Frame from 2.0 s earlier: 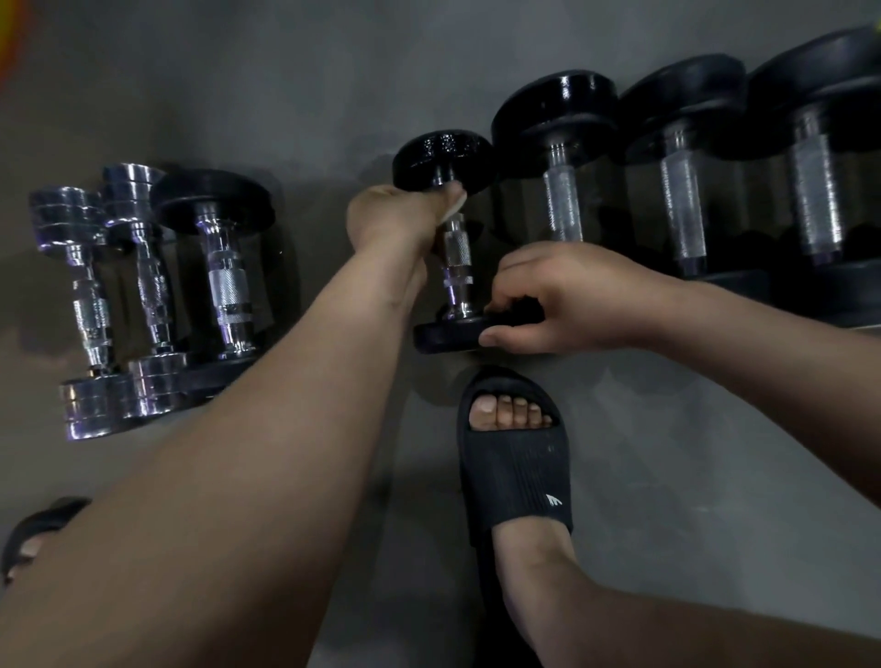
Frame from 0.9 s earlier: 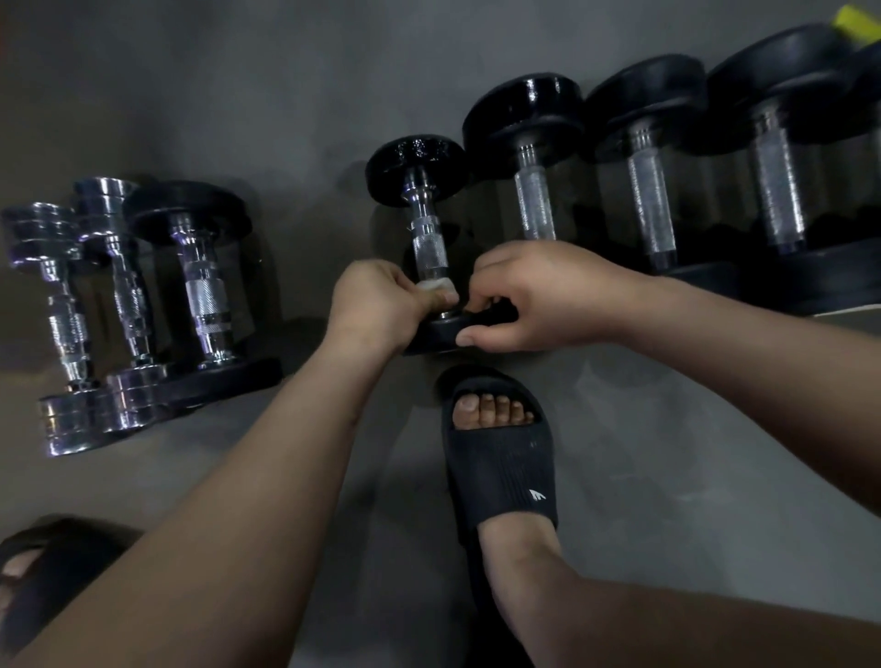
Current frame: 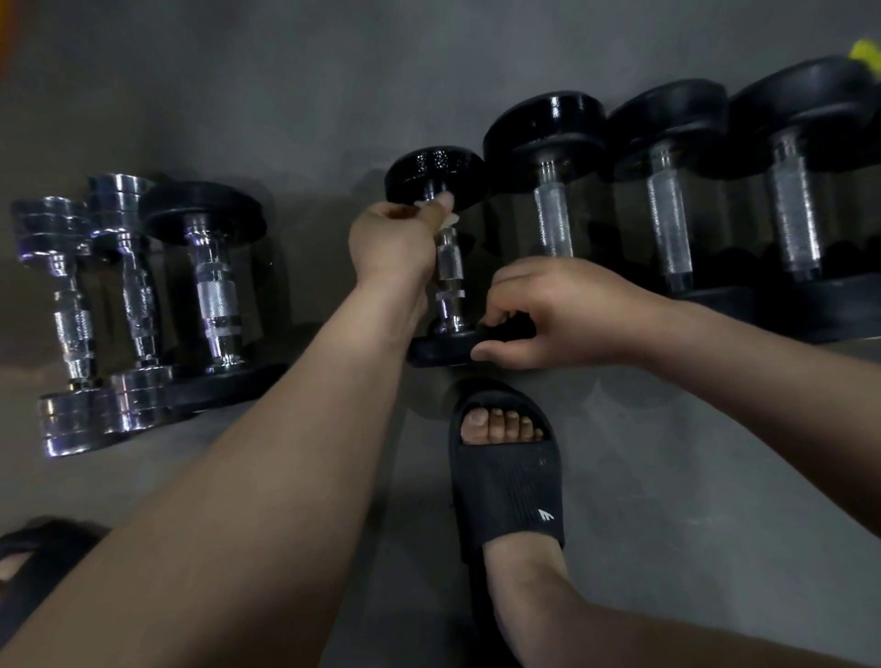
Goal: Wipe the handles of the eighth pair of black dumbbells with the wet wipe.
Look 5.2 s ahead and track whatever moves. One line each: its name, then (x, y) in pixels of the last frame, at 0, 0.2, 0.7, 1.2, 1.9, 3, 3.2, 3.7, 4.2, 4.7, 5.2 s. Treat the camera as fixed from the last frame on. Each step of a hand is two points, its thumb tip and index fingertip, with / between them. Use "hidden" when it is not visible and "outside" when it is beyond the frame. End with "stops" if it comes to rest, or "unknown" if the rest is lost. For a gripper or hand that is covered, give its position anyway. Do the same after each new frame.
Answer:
white wet wipe: (449, 220) (445, 216) (441, 230) (457, 302) (454, 278) (441, 229) (439, 237) (429, 232) (450, 227) (424, 217) (447, 218)
left hand: (445, 200)/(429, 218) (442, 223)/(438, 227) (453, 229)/(436, 256) (430, 307)/(446, 303) (440, 289)/(435, 282) (444, 298)/(424, 309) (458, 327)/(423, 342) (464, 327)/(441, 341) stops
right hand: (475, 349)/(498, 329) (475, 350)/(496, 328) (476, 353)/(495, 329) (486, 282)/(484, 287) (465, 259)/(467, 259) (436, 207)/(454, 216) (433, 226)/(454, 228) (422, 219)/(455, 227) (439, 227)/(433, 236) (422, 210)/(450, 229) (445, 207)/(448, 213)

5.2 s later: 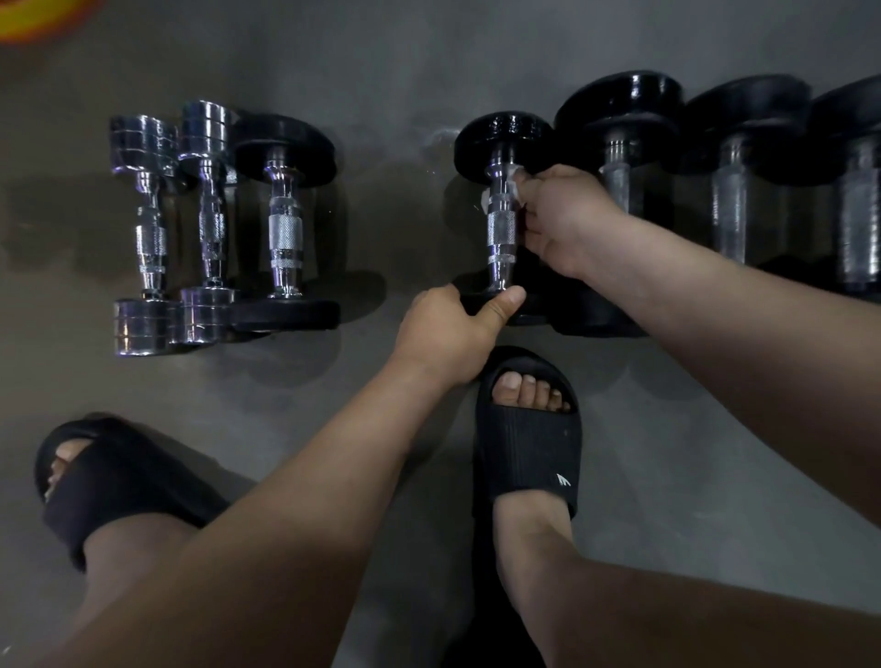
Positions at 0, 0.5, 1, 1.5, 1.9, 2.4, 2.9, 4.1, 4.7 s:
white wet wipe: (512, 185) (510, 219) (504, 186) (497, 196) (502, 236) (500, 235) (502, 243) (503, 271) (519, 244)
left hand: (520, 286)/(490, 299) (515, 287)/(488, 302) (520, 287)/(493, 299) (517, 289)/(491, 299) (517, 290)/(493, 301) (519, 289)/(493, 304) (530, 299)/(472, 298) (525, 312)/(495, 298) (524, 313)/(497, 299)
right hand: (511, 173)/(515, 179) (491, 208)/(524, 211) (512, 193)/(520, 191) (489, 184)/(524, 196) (488, 227)/(527, 227) (487, 220)/(527, 227) (484, 235)/(524, 239) (508, 270)/(518, 251) (522, 250)/(516, 223)

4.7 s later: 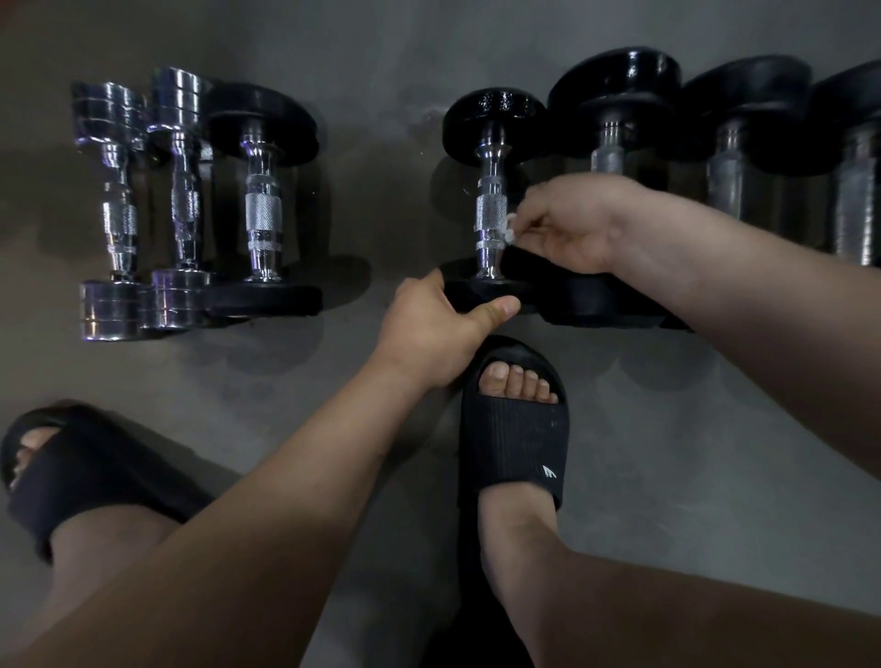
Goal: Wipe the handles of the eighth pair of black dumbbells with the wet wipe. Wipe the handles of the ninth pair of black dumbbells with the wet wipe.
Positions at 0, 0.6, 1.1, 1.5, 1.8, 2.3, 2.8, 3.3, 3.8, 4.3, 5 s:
white wet wipe: (509, 229) (500, 220) (494, 199) (501, 156) (509, 170) (493, 189) (484, 260) (509, 265) (477, 174) (403, 210) hidden
left hand: (513, 300)/(485, 286) (512, 299)/(482, 286) (514, 301)/(482, 289) (513, 301)/(481, 287) (515, 301)/(483, 287) (513, 302)/(485, 284) (515, 302)/(476, 292) (517, 301)/(478, 289) (519, 301)/(483, 287) (362, 287)/(364, 295) unknown
right hand: (513, 236)/(506, 206) (497, 220)/(505, 204) (483, 191)/(507, 194) (487, 143)/(503, 169) (501, 172)/(483, 180) (495, 181)/(516, 181) (488, 264)/(496, 266) (517, 258)/(494, 266) (506, 177)/(505, 183) (408, 209)/(404, 213) unknown

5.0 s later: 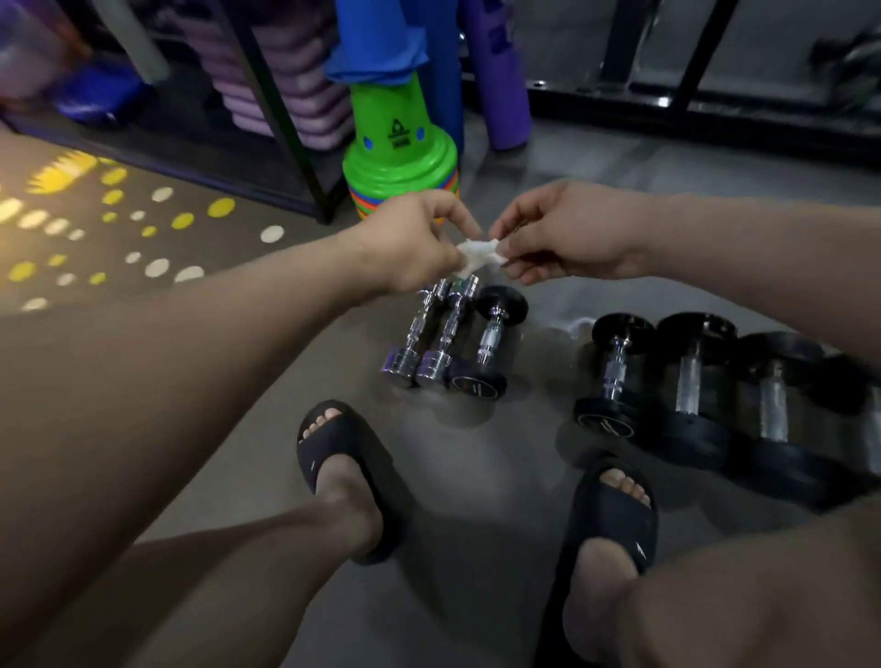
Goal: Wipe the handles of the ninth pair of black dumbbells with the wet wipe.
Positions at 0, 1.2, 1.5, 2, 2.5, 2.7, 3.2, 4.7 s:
white wet wipe: (479, 255) (449, 274) (461, 305) (501, 318) (508, 321) (503, 318) (499, 316) (485, 337)
left hand: (461, 267)/(472, 248) (437, 266)/(438, 267) (448, 293)/(450, 295) (442, 308)/(451, 311) (453, 330)/(460, 330) (452, 338)/(459, 338) (462, 346)/(468, 351) (478, 369)/(469, 365)
right hand: (498, 252)/(493, 242) (470, 286)/(473, 265) (471, 314)/(454, 290) (501, 318)/(506, 314) (498, 324)/(503, 313) (497, 320)/(500, 309) (498, 316)/(497, 314) (484, 337)/(483, 339)

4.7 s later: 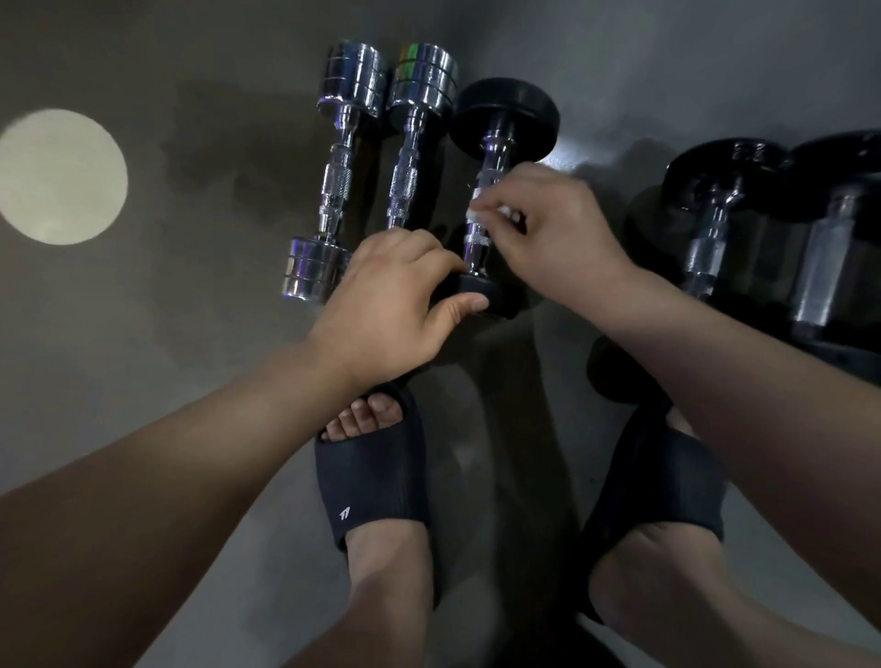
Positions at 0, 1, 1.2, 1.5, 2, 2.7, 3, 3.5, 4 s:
white wet wipe: (482, 211) (479, 210) (477, 212) (475, 224) (482, 233) (513, 233) (486, 207) stops
left hand: (480, 295)/(454, 270) (479, 295)/(442, 267) (478, 298)/(441, 269) stops
right hand: (482, 211)/(479, 213) (480, 230)/(475, 230) (476, 236)/(471, 236) (477, 241)/(471, 242) (491, 235)/(484, 237) (517, 235)/(512, 229) (487, 214)/(488, 210) (480, 221)/(481, 221) (488, 200)/(488, 206)

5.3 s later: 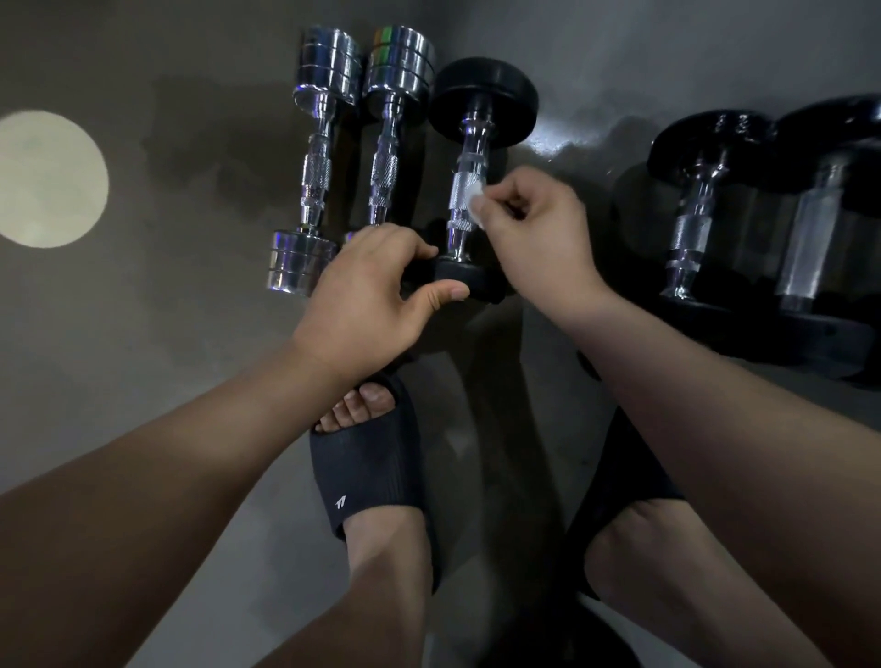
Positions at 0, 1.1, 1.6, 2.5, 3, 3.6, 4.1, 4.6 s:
white wet wipe: (474, 200) (489, 200) (478, 234) (495, 200) (514, 175) (517, 184) (520, 150) (520, 169)
small black dumbbell with chrome handle: (467, 186) (480, 189) (480, 190) (499, 192) (508, 195) stops
left hand: (460, 285)/(422, 261) (485, 301)/(454, 264) (451, 299)/(451, 251) (481, 303)/(479, 273) (492, 303)/(503, 269) stops
right hand: (476, 198)/(486, 217) (485, 185)/(507, 201) (476, 235)/(501, 240) (504, 197)/(512, 203) (514, 164)/(516, 175) (523, 186)/(521, 188) (535, 142)/(528, 145) (525, 166)/(520, 167)

